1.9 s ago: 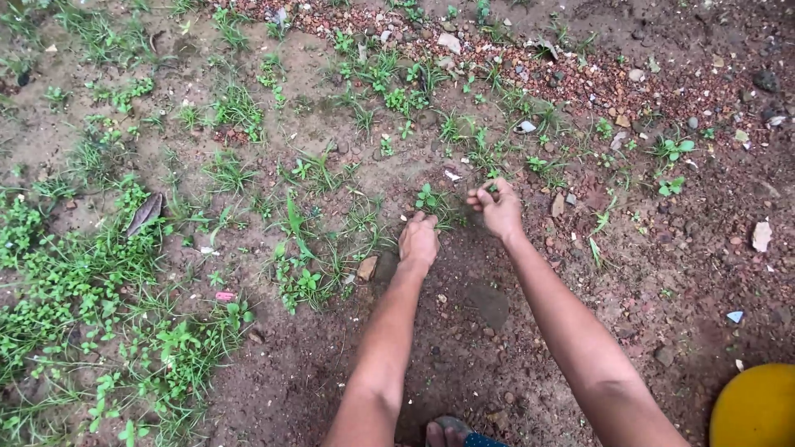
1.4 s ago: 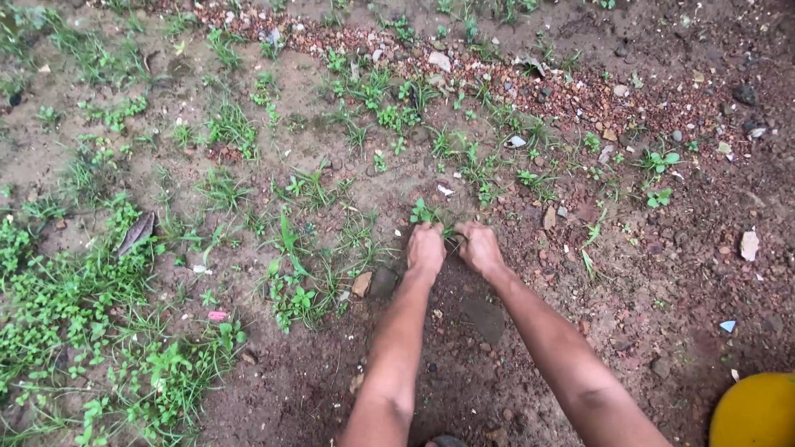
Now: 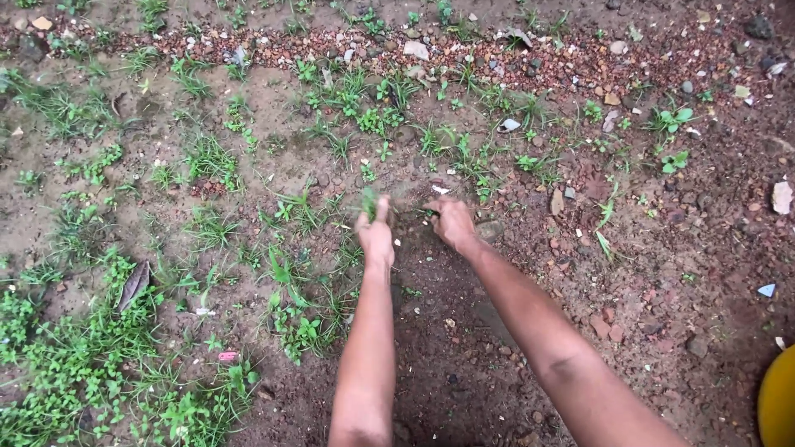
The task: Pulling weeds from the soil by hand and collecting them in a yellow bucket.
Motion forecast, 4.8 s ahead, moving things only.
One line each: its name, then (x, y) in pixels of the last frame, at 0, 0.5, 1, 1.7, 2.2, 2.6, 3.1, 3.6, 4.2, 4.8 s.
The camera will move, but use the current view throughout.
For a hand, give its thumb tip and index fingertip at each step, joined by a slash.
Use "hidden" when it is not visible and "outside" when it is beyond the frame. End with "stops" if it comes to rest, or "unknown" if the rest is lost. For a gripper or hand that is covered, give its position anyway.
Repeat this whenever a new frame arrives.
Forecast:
bunch of leafy weeds: (369, 202) (408, 219) (396, 194) (459, 214) (470, 194) (473, 188) (465, 180) (477, 183) (480, 180) (461, 170)
small wad of weeds: (431, 214) (471, 176) (456, 209) (517, 188) (495, 216) (544, 207) (548, 205) (527, 210) hidden hidden
left hand: (387, 200)/(380, 197) (402, 222)/(398, 219) (394, 213)/(394, 203) (443, 225)/(453, 209) (467, 202)/(460, 188) (478, 200)/(482, 192) (481, 185)/(477, 182) (483, 197)/(479, 191) (478, 199)/(473, 185) (467, 188)/(461, 179)
right hand: (433, 218)/(424, 209) (460, 184)/(458, 180) (454, 216)/(445, 207) (505, 188)/(502, 183) (489, 214)/(486, 213) (533, 204)/(529, 196) (534, 196)/(533, 194) (516, 212)/(518, 207) (505, 235)/(498, 220) (495, 224)/(493, 208)

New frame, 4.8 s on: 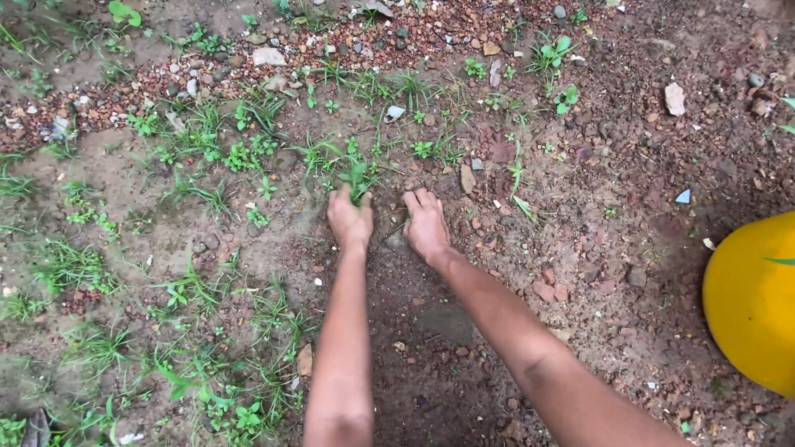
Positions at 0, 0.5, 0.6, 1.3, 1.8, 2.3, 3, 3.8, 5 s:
bunch of leafy weeds: (356, 183) (319, 187) (338, 185) (317, 183) (371, 181) (338, 184) (291, 187) (374, 177) (399, 177)
left hand: (370, 198)/(361, 191) (344, 185)/(337, 178) (361, 193)/(355, 187) (341, 171)/(329, 177) (366, 195)/(360, 184) (353, 183)/(353, 180) (313, 186)/(307, 186) (366, 200)/(358, 174) (384, 182)/(383, 175)

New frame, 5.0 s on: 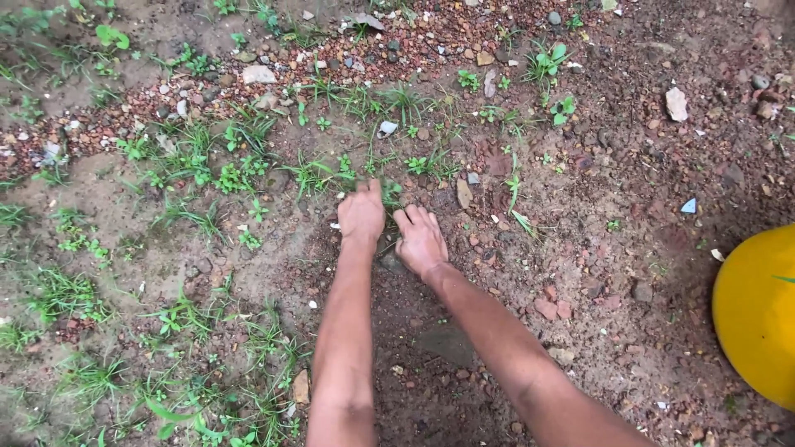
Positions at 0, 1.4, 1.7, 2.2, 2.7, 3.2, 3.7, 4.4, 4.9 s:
yellow bucket: (759, 315) (759, 315) (759, 315) (759, 315) (759, 315) outside outside (666, 226) (550, 179)
bunch of leafy weeds: (390, 194) (296, 251) (304, 228) (484, 240) outside hidden hidden hidden hidden
left hand: (375, 199)/(374, 191) (315, 264)/(308, 259) (321, 257)/(304, 244) (482, 255)/(456, 238) (489, 305)/(486, 265) (330, 314)/(323, 297) (442, 273)/(434, 252) (652, 359)/(526, 268) (465, 332)/(374, 247)
right hand: (403, 240)/(399, 226) (393, 236)/(387, 228) (319, 244)/(279, 246) (490, 221)/(479, 247) outside outside (788, 347)/outside (671, 381)/(670, 350) (601, 294)/(590, 259)

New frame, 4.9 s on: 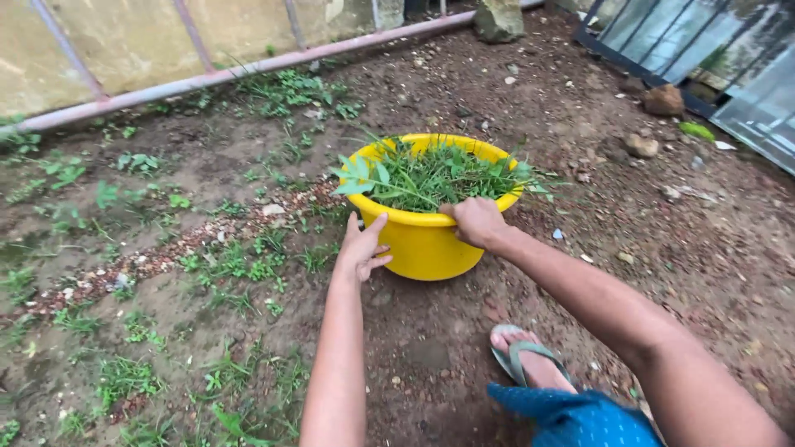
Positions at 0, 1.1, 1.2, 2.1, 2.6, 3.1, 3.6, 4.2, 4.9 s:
yellow bucket: (430, 199) (441, 99) (444, 94) (470, 82) stops
left hand: (386, 214)/(354, 216) (353, 176)/(329, 184) (358, 171)/(336, 175) (454, 227)/(441, 227) (442, 224)/(450, 227) (428, 242)/(425, 246) (428, 220)/(432, 214) (454, 250)/(458, 243) (463, 235)/(459, 228)
right hand: (457, 231)/(449, 219) (436, 131)/(432, 131) (442, 127)/(437, 128) (459, 133)/(458, 130) (453, 214)/(448, 212) (436, 220)/(434, 220) (451, 208)/(446, 206) (450, 225)/(451, 225) (475, 216)/(474, 213)

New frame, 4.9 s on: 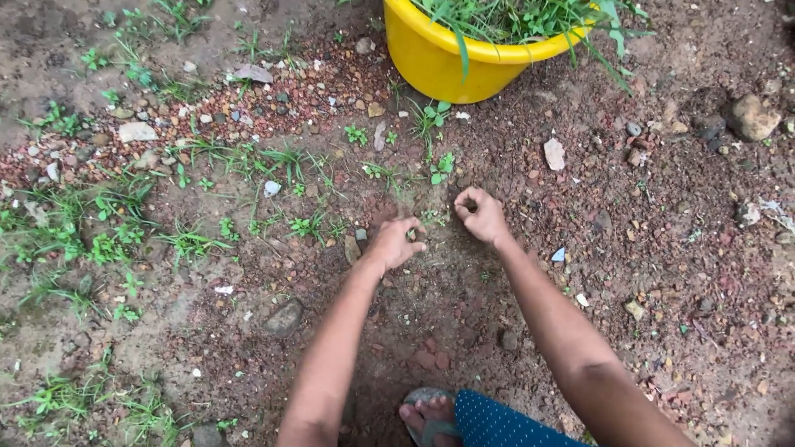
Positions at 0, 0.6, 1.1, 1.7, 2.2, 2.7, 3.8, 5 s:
bunch of grassy weeds: (412, 233) (412, 218) (406, 196) (447, 224) (434, 172) (408, 152) (424, 120) (364, 126)
small wad of weeds: hidden hidden hidden hidden hidden hidden (447, 137) (415, 115)
left hand: (424, 251)/(423, 234) (422, 222)/(425, 214) (422, 194)/(423, 189) (450, 219)/(443, 217) (437, 184)/(432, 168) (425, 150)/(427, 153) (424, 135)/(420, 123) (372, 143)/(357, 125)
right hand: (455, 209)/(455, 203) (451, 219)/(449, 213) (449, 218)/(447, 208) (512, 181)/(512, 178) (479, 185)/(479, 182) (460, 150)/(457, 146) (442, 140)/(439, 135) (410, 116)/(407, 113)

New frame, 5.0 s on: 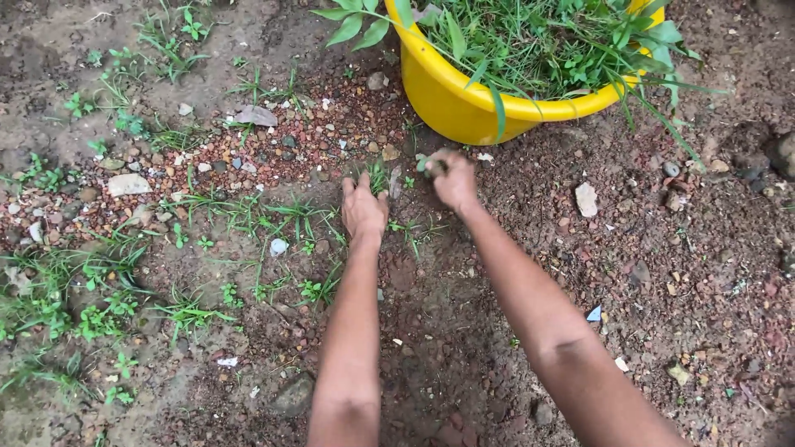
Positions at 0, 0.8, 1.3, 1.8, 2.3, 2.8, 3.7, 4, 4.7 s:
bunch of grassy weeds: (376, 178) (373, 177) (370, 167) (362, 194) (378, 234) (388, 220) (412, 252) (456, 300) (287, 300)
small wad of weeds: (434, 166) (434, 172) (432, 183) (429, 194) (456, 242) (439, 233) (466, 273) (461, 266) (361, 287)
left hand: (386, 197)/(368, 176) (375, 195)/(369, 176) (375, 182)/(372, 170) (382, 209)/(376, 210) (398, 236)/(396, 230) (388, 245)/(384, 232) (425, 272)/(422, 268) (450, 324)/(451, 300) (283, 333)/(276, 322)
right hand: (428, 167)/(424, 165) (425, 173)/(423, 167) (424, 183)/(418, 177) (424, 196)/(413, 192) (455, 246)/(443, 238) (432, 240)/(424, 238) (456, 287)/(460, 288) (460, 284)/(448, 267) (362, 306)/(354, 300)

